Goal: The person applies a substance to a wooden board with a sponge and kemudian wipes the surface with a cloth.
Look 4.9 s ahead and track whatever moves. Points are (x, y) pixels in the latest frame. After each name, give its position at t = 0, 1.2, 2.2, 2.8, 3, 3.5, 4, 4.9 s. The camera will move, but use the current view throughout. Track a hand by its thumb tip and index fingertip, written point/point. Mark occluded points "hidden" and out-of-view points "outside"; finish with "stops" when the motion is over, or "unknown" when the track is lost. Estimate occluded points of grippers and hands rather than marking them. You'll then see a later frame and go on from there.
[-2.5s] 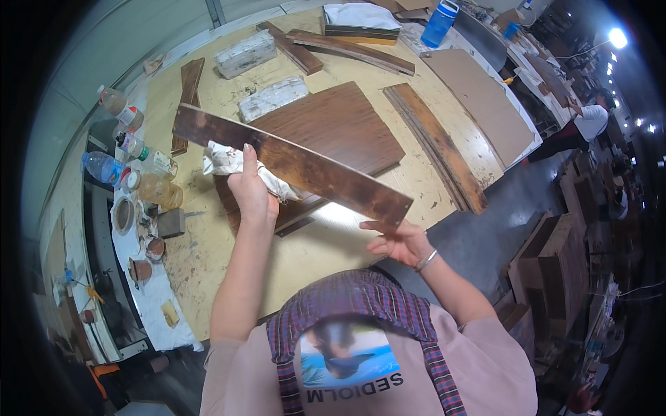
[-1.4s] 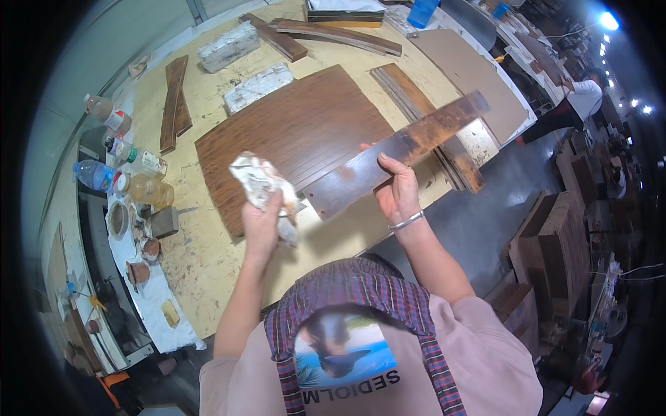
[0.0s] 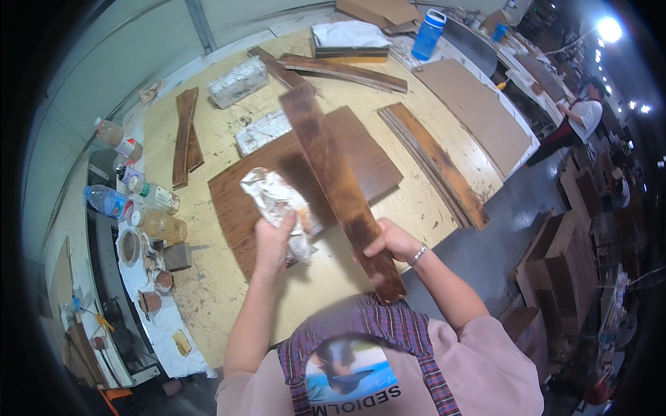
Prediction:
dark stained wooden slat: (341, 192) (372, 167) (367, 74) stops
stained white cloth: (281, 206) (297, 202) (305, 211) (314, 198) (312, 194) (306, 188) (288, 220) (275, 249)
left hand: (293, 211)/(293, 207) (308, 205)/(303, 202) (315, 218)/(307, 207) (316, 213)/(309, 194) (317, 207)/(309, 196) (316, 198)/(310, 196) (304, 227)/(300, 222) (289, 250)/(286, 242)
right hand: (366, 255)/(354, 242) (414, 191)/(415, 189) (334, 100)/(329, 94) (366, 286)/(335, 276) (348, 361)/(316, 348) outside outside (253, 403)/(249, 380)

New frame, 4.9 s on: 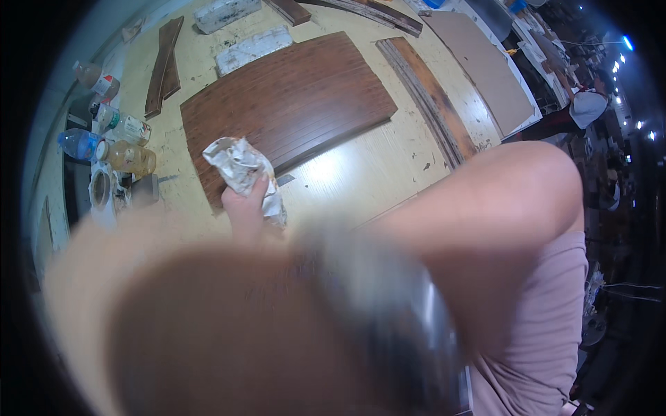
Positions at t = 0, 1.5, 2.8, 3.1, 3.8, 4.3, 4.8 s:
stained wooden slat with white patch: (307, 152) (307, 155) (309, 198) (310, 201) (289, 188) (276, 155) (333, 67)
stained white cloth: (246, 173) (187, 229) (177, 259) (177, 259) (166, 238) (146, 151) (259, 200)
thin metal scraper blade: (283, 180) (283, 180) (187, 213) (194, 186) stops
left hand: (262, 175)/(260, 167) (199, 241)/(180, 232) (187, 220)/(185, 216) (177, 199)/(177, 190) (171, 247)/(156, 236) (149, 174)/(141, 149) (247, 210)/(252, 197)
right hand: (198, 362)/(194, 330) (342, 144)/(342, 136) (325, 191)/(345, 187) (326, 205)/(350, 194) (308, 201)/(327, 190) (310, 170)/(314, 170) (338, 66)/(344, 63)

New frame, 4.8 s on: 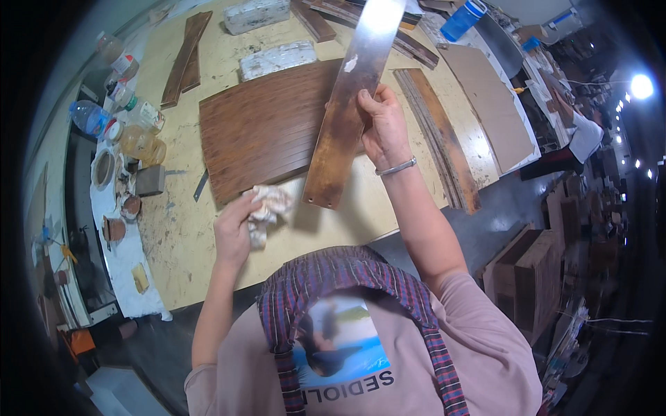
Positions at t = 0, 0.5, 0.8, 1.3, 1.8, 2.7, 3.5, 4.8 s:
stained wooden slat with white patch: (354, 92) (313, 91) (303, 89) (269, 110) (298, 94) (353, 86) (335, 95) (305, 195)
stained white cloth: (266, 210) (246, 210) stops
yellow sponge: (140, 278) (140, 278) (140, 278) (144, 235) (289, 183) (293, 199) (303, 203) (202, 167)
left hand: (251, 217)/(259, 206) (307, 202)/(305, 196) (159, 248)/(150, 242) (151, 245)/(134, 236) (281, 203)/(282, 168) (296, 215)/(286, 186) (298, 220)/(296, 187) (202, 174)/(188, 153)
right hand: (360, 91)/(366, 90) (311, 127)/(307, 111) (317, 141)/(312, 123) (290, 140)/(283, 129) (310, 118)/(302, 109) (353, 91)/(353, 85) (343, 122)/(338, 111) (360, 219)/(361, 221)

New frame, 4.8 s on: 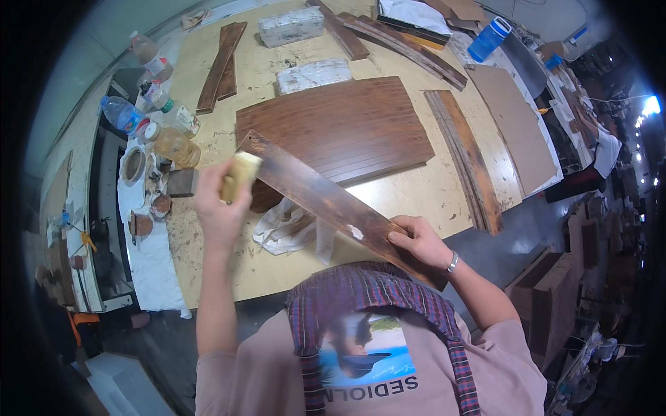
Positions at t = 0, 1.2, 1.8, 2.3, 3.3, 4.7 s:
stained wooden slat with white patch: (338, 210) (358, 199) (378, 197) (402, 152) (352, 174) (354, 183)
yellow sponge: (240, 176) (232, 166) (280, 141) (283, 156) (294, 98) (164, 276)
left hand: (239, 183)/(226, 162) (228, 176)/(222, 152) (281, 152)/(269, 126) (284, 163)/(274, 145) (293, 107)/(288, 84) (180, 243)/(169, 237)
right hand: (390, 236)/(389, 238) (407, 224)/(409, 241) (404, 243)/(405, 258) (413, 211)/(405, 232) (356, 196)/(363, 218) (375, 215)/(376, 232)

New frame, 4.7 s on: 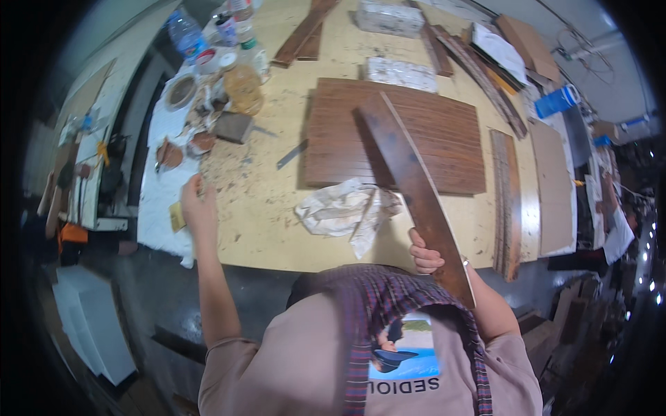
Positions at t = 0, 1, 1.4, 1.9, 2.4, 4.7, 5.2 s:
stained wooden slat with white patch: (418, 192) (431, 206) (435, 231) (436, 236) (447, 210) (389, 216) (382, 217)
stained white cloth: (349, 211) (442, 232) (428, 181) (430, 199) (449, 247) (351, 157) (312, 130)
left hand: (211, 186)/(201, 177) (419, 228)/(438, 217) (420, 195)/(430, 172) (412, 205)/(426, 193) (426, 243)/(442, 237) (356, 129)/(360, 125) (322, 109)/(323, 111)
right hand: (427, 229)/(424, 245) (441, 261)/(434, 273) (437, 262)/(432, 276) (438, 265)/(434, 279) (452, 226)/(437, 242) (428, 259)/(436, 264) (417, 258)/(429, 265)

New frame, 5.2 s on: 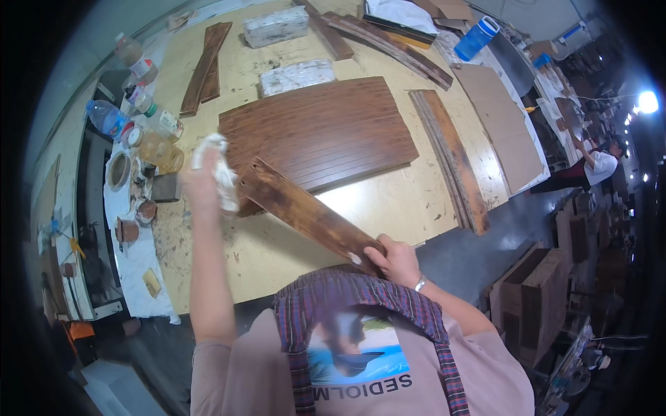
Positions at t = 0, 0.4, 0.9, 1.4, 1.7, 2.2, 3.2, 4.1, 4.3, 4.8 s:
stained wooden slat with white patch: (317, 222) (328, 239) (364, 178) (369, 142) (330, 159) (316, 163) (307, 170) (307, 174) (304, 174) (309, 178)
stained white cloth: (216, 171) (264, 192) (227, 211) (209, 228) stops
yellow sponge: (152, 282) (152, 282) (152, 282) (153, 273) (151, 254) (284, 192) (295, 189) (297, 200) (299, 199) (302, 200)
left hand: (219, 148)/(223, 148) (260, 183)/(260, 186) (205, 203)/(198, 203) (158, 274)/(146, 273) (145, 258)/(144, 246) (279, 212)/(274, 175) (284, 208)/(293, 181) (282, 214)/(289, 187) (284, 211)/(290, 185) (293, 213)/(302, 191)
right hand: (365, 249)/(382, 250) (368, 250)/(391, 249) (385, 207)/(386, 219) (378, 175)/(375, 163) (346, 178)/(340, 175) (340, 185)/(340, 182) (332, 197)/(340, 195) (331, 198)/(335, 196) stops

